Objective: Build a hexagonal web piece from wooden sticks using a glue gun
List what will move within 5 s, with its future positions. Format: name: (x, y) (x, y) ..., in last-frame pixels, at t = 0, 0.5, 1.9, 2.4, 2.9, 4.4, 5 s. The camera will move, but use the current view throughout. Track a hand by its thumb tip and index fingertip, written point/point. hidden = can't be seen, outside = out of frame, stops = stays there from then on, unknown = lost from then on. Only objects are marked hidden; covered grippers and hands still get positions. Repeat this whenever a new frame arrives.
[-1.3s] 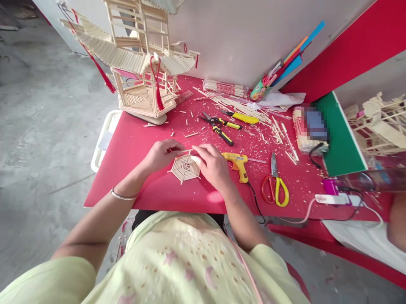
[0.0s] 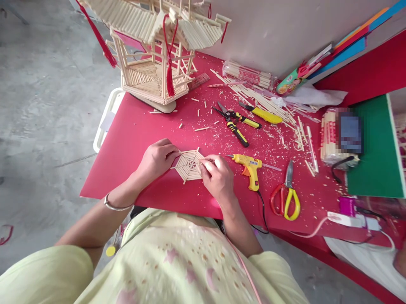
red and yellow handled scissors: (287, 194) (287, 194) (291, 192) (322, 198) (304, 189) stops
black and yellow cutting pliers: (235, 121) (235, 121) (235, 121) (235, 121) (235, 121) (204, 138) (207, 143)
short wooden stick: (189, 152) (189, 152) (190, 144) (204, 142) (190, 126) (178, 122) (185, 129)
left hand: (177, 151)/(179, 155) (178, 151)/(180, 155) (186, 149)/(182, 149) (200, 152)/(192, 151) (188, 134)/(184, 136) (176, 129)/(175, 133) (183, 137)/(187, 138)
right hand: (202, 166)/(199, 160) (204, 166)/(200, 149) (284, 197)/(297, 190) (302, 202)/(320, 196) (244, 141)/(251, 115) (215, 152)/(209, 126) (214, 154)/(211, 137)

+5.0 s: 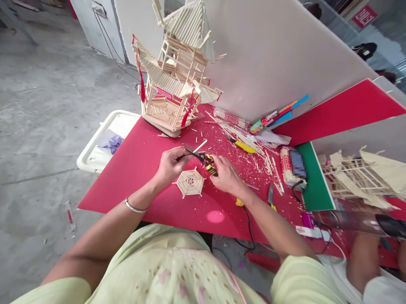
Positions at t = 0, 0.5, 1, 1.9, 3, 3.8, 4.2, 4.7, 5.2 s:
red and yellow handled scissors: (271, 198) (271, 198) (271, 198) (271, 198) (288, 208) (206, 176) stops
black and yellow cutting pliers: (208, 162) (209, 165) (213, 172) (229, 149) stops
short wooden stick: (195, 150) (196, 152) (195, 158) (202, 147) (204, 156) (194, 162) stops
left hand: (194, 156)/(195, 157) (196, 159)/(194, 162) (197, 161)/(196, 163) (207, 154)/(204, 147) (210, 157)/(206, 154) (198, 165)/(197, 163) (198, 167)/(198, 165) stops
right hand: (211, 172)/(209, 158) (213, 176)/(210, 163) (218, 189)/(210, 181) (225, 155)/(237, 147) (275, 210)/(294, 207) (198, 180)/(204, 168) (198, 184)/(204, 172) stops

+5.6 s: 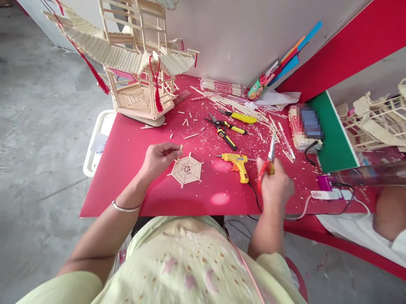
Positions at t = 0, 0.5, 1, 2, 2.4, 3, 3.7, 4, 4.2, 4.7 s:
red and yellow handled scissors: (269, 162) (277, 174) (276, 180) (276, 180) (276, 180) (276, 180) (276, 180) (277, 176) (276, 177) (298, 174)
short wooden stick: (180, 152) (183, 153) (181, 157) (181, 157) (181, 157) (182, 157) (183, 144) (184, 141) stops
left hand: (184, 153)/(182, 150) (183, 154)/(183, 155) (182, 157)/(181, 159) (179, 156)/(181, 159) (178, 157)/(181, 160) (177, 157)/(180, 159) (184, 147)/(184, 143) (188, 143)/(183, 144) (186, 142)/(182, 142) (184, 140)/(181, 138)
right hand: (255, 163)/(268, 161) (267, 175)/(275, 169) (194, 182)/(190, 174) (193, 182)/(189, 174) (193, 182)/(190, 174) (193, 182)/(189, 174) (249, 171)/(251, 163) (270, 183)/(277, 178) (276, 186)/(282, 179) (269, 175)/(296, 166)

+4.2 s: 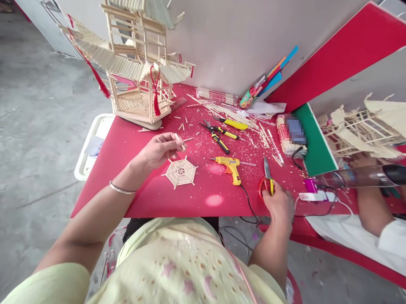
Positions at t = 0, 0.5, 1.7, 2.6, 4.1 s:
red and yellow handled scissors: (267, 179) (284, 174) (190, 158) (191, 159) (268, 186)
short wooden stick: (181, 144) (183, 142) (176, 149) (180, 152) (217, 151)
left hand: (182, 143)/(179, 143) (180, 142)/(178, 140) (176, 141)/(174, 139) (177, 141)/(172, 142) (216, 151)/(212, 149)
right hand: (267, 188)/(273, 181) (259, 176)/(283, 167) (190, 166)/(191, 149) (191, 165)/(192, 148) (234, 153)/(237, 141)

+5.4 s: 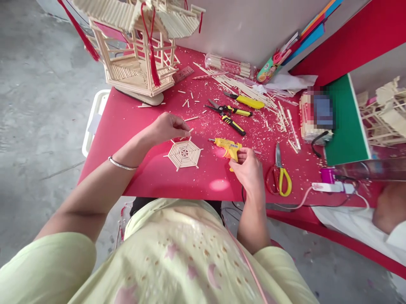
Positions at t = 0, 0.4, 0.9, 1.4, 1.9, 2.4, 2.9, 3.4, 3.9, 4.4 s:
yellow glue gun: (229, 149) (226, 137) (211, 128) (210, 125) (205, 130) (191, 132) (191, 132) (198, 125) (200, 121) (201, 122)
short wooden stick: (188, 133) (185, 133) (184, 137) (183, 138) (176, 132) (171, 134) (171, 135) (171, 124) stops
left hand: (190, 136)/(190, 134) (184, 137)/(185, 135) (180, 139)/(182, 139) (180, 142)/(181, 141) (177, 133)/(177, 135) (172, 135)/(172, 136) (170, 137)/(172, 138) (173, 123)/(170, 124) stops
right hand: (233, 160)/(239, 151) (226, 153)/(227, 147) (217, 141)/(217, 143) (215, 135)/(216, 138) (203, 142)/(213, 140) (199, 143)/(204, 139) (199, 143)/(203, 139) (204, 138)/(209, 132) (207, 134)/(212, 129) (208, 135)/(212, 128)

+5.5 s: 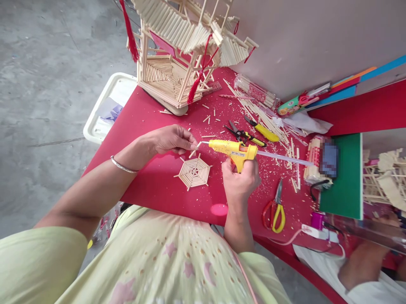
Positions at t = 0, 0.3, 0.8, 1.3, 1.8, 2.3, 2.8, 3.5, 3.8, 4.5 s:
yellow glue gun: (235, 151) (235, 153) (230, 164) (210, 158) (209, 158) (211, 158) (222, 159) (242, 173) stops
short wooden stick: (195, 149) (195, 150) (190, 151) (189, 152) (188, 153) (188, 153) (191, 157) stops
left hand: (197, 152)/(194, 149) (196, 152)/(194, 150) (191, 151)/(190, 152) (188, 152)/(190, 154) (186, 153)/(188, 155) (188, 153)/(189, 156) (187, 155)/(189, 158) stops
right hand: (233, 160)/(239, 156) (232, 162)/(239, 159) (228, 174)/(232, 174) (214, 167)/(217, 162) (215, 167)/(217, 159) (217, 168)/(219, 161) (225, 169)/(228, 164) (212, 180)/(213, 172) (201, 181)/(199, 174) (201, 181)/(199, 174)

